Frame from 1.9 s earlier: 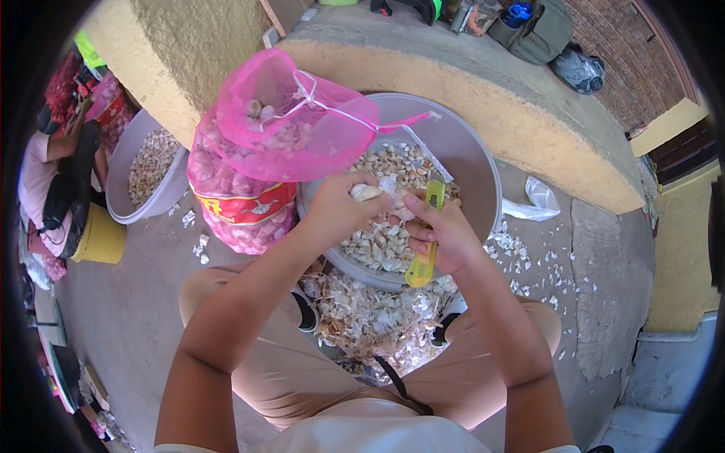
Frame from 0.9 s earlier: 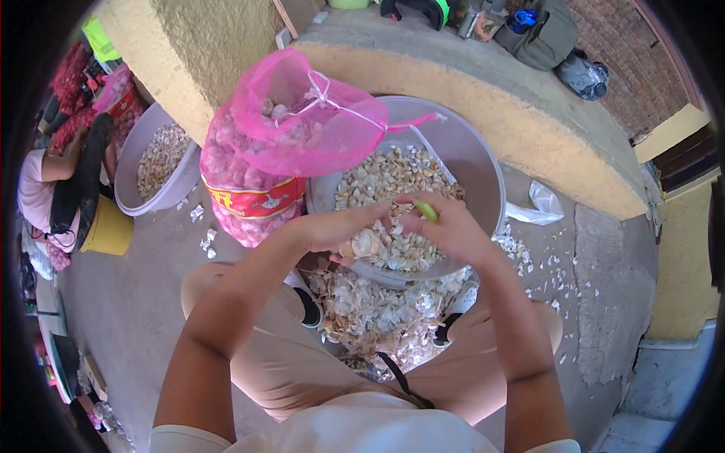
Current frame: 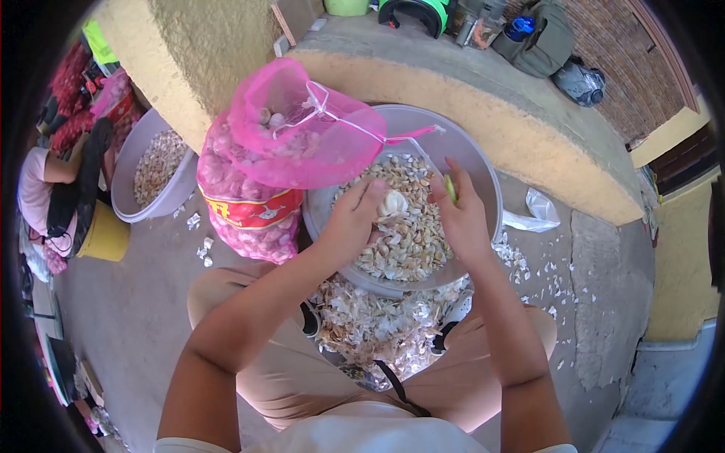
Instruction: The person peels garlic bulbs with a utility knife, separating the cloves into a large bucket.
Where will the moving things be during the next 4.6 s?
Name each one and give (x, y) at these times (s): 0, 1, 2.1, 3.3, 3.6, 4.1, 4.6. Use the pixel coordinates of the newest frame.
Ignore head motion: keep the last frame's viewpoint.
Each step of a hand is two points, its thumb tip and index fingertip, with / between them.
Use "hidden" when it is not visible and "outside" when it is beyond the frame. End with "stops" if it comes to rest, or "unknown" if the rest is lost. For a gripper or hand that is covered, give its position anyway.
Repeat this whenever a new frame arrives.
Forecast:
yellow-green utility knife: (450, 190) (429, 230) (458, 227) (447, 226) (449, 220) (443, 217) (453, 223)
partly split garlic bulb: (391, 205) (414, 208) (441, 194) (425, 204) (428, 198) (419, 208) (430, 198)
left hand: (377, 181)/(391, 196) (400, 194)/(391, 221) (378, 227)/(375, 224) (413, 212)/(407, 199) (407, 195)/(405, 195) (409, 203)/(389, 204) (407, 196)/(406, 220)
right hand: (436, 179)/(442, 172) (406, 212)/(404, 194) (456, 188)/(438, 181) (418, 216)/(421, 196) (424, 206)/(432, 184) (416, 220)/(421, 195) (431, 211)/(437, 187)

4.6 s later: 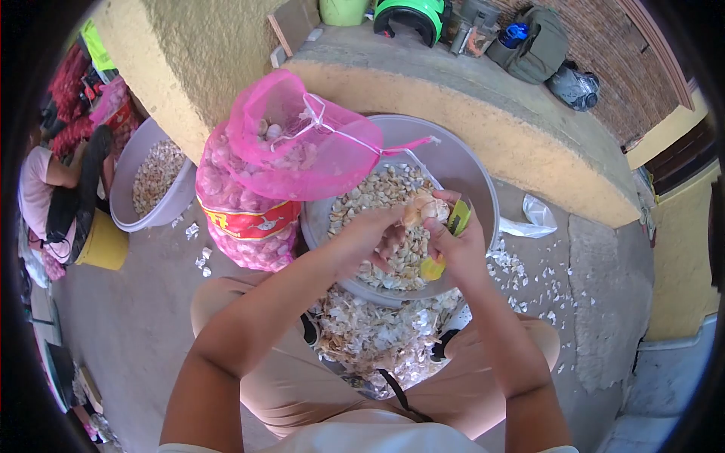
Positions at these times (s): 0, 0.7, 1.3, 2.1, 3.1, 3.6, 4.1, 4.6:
yellow-green utility knife: (449, 233) (449, 240) (446, 236) (435, 244) (428, 242) (429, 249) (448, 243) (458, 245)
partly split garlic bulb: (426, 210) (417, 229) (425, 216) (409, 215) (405, 220) (408, 213) (433, 206) (436, 207)
left hand: (404, 208)/(403, 231) (403, 198)/(414, 230) (413, 215)/(410, 235) (424, 222)/(416, 226) (411, 201)/(417, 226) (380, 184)/(396, 201) (359, 184)/(358, 213) (376, 325)/(375, 307)
right hand: (428, 223)/(433, 198) (426, 239)/(428, 211) (420, 230)/(424, 203) (428, 205)/(418, 209) (426, 203)/(418, 212) (429, 204)/(404, 204) (449, 200)/(426, 196) (452, 203)/(438, 208)

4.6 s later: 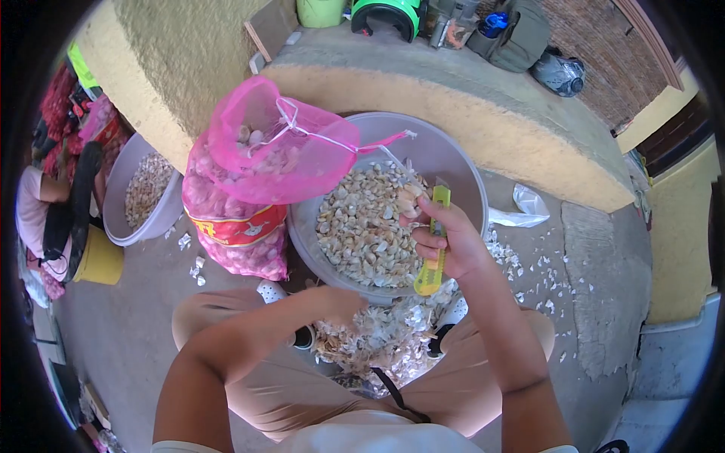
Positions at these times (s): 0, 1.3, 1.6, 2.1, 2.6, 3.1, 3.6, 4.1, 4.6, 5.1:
yellow-green utility knife: (435, 238) (424, 223) (426, 235) (424, 233) (422, 232) (428, 235) (450, 222) (417, 215) (433, 234) (435, 230)
partly split garlic bulb: (410, 200) (393, 220) (392, 211) (391, 212) (399, 217) (415, 220) (428, 209) (406, 223) (422, 220) (421, 208)
left hand: (365, 324)/(363, 306) (380, 243)/(386, 216) (379, 221)/(388, 204) (377, 199)/(385, 201) (384, 208)/(380, 204) (377, 203)/(383, 201) (374, 206)/(377, 205) (385, 213)/(383, 209) (376, 226)/(380, 218) (376, 289)/(379, 282)
right hand: (426, 196)/(413, 202) (400, 215)/(396, 207) (417, 200)/(398, 202) (396, 212)/(400, 212) (387, 221)/(396, 218) (406, 207)/(407, 210) (422, 199)/(422, 195) (385, 222)/(395, 218) (412, 200)/(405, 205) (426, 187)/(414, 198)

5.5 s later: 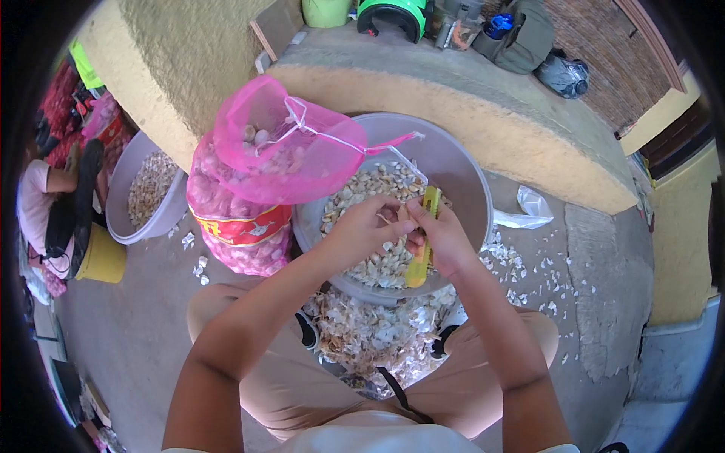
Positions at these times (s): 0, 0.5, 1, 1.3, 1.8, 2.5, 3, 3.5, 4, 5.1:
yellow-green utility knife: (424, 234) (429, 227) (438, 226) (433, 228) (423, 229) (425, 227) (454, 211) (494, 226) (486, 210) (432, 253)
partly split garlic bulb: (406, 216) (402, 212) (424, 204) (413, 210) (400, 212) (398, 222) hidden hidden hidden hidden
left hand: (405, 224)/(397, 214) (394, 215)/(393, 208) (368, 204)/(373, 203) (395, 209)/(387, 185) (403, 217)/(393, 207) (401, 237)/(387, 225) (364, 187)/(361, 192) (276, 123)/(273, 125) (261, 122)/(255, 126) (275, 155)/(290, 163)
right hand: (412, 201)/(409, 209) (411, 204)/(408, 212) (430, 193)/(419, 200) (420, 200)/(411, 201) (408, 207)/(403, 205) (401, 217)/(401, 216) (437, 186)/(435, 188) (491, 187)/(479, 203) (478, 184)/(466, 198) (405, 242)/(398, 230)

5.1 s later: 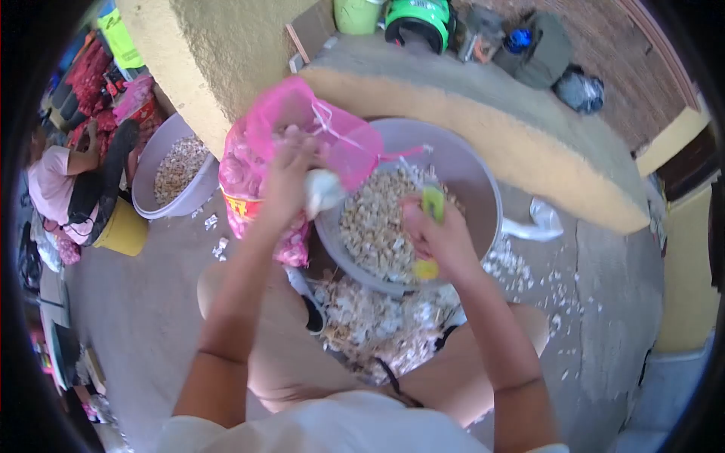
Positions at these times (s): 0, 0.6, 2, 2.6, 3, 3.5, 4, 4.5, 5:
yellow-green utility knife: (429, 229) (431, 215) (438, 227) (432, 225) (443, 236) (424, 230) (444, 201) (440, 201) (399, 238)
long-stemmed white garlic bulb: (323, 189) (396, 197) (407, 209) (396, 221) (383, 205) (394, 195) (406, 197) (407, 200) (385, 176)
left hand: (308, 139)/(319, 148) (397, 166)/(403, 181) (413, 182)/(419, 196) (405, 194)/(413, 211) (384, 173)/(400, 191) (383, 175)/(401, 174) (405, 191)/(411, 177) (404, 179)/(415, 178) (373, 153)/(396, 166)
right hand: (406, 216)/(402, 209) (405, 205)/(409, 204) (417, 208)/(430, 224) (408, 230)/(413, 247) (436, 218)/(449, 244) (410, 243)/(417, 232) (417, 210)/(427, 206) (420, 205)/(425, 201) (392, 250)/(394, 241)

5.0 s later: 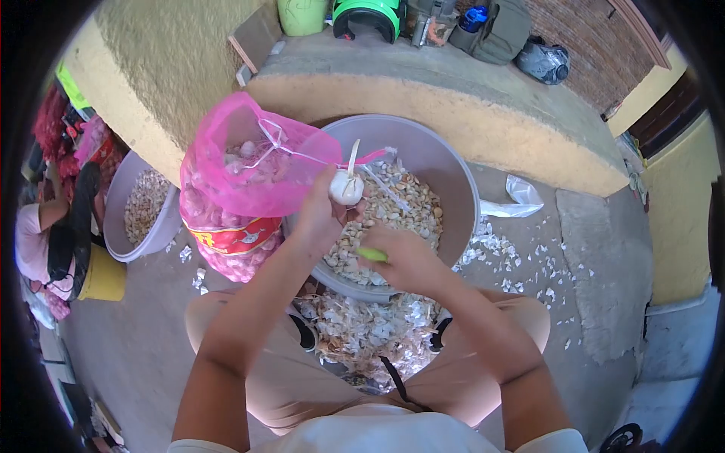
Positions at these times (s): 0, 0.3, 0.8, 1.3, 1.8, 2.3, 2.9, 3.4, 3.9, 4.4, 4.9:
yellow-green utility knife: (373, 254) (384, 260) (405, 208) (389, 216) (381, 263) (404, 216) (397, 224) (393, 223) (381, 239) (391, 220) (375, 246)
long-stemmed white garlic bulb: (347, 188) (353, 200) (370, 204) (367, 207) (353, 201) (362, 216) (358, 221) (365, 228) (353, 215) (363, 226) (353, 221)
left hand: (330, 165)/(358, 175) (339, 176)/(369, 190) (362, 191)/(371, 181) (357, 193)/(373, 184) (332, 181)/(356, 181) (350, 189)/(375, 199) (355, 192)/(376, 206) (365, 205)/(378, 230) (345, 192)/(368, 210) (356, 198)/(371, 224) (352, 202)/(360, 221)
right hand: (367, 268)/(367, 257) (378, 277)/(383, 266) (388, 218)/(391, 202) (389, 226)/(385, 211) (375, 280)/(376, 270) (389, 225)/(381, 201) (383, 232)/(382, 217) (386, 234)/(385, 222) (379, 244)/(373, 230) (380, 229)/(381, 218) (388, 250)/(365, 234)

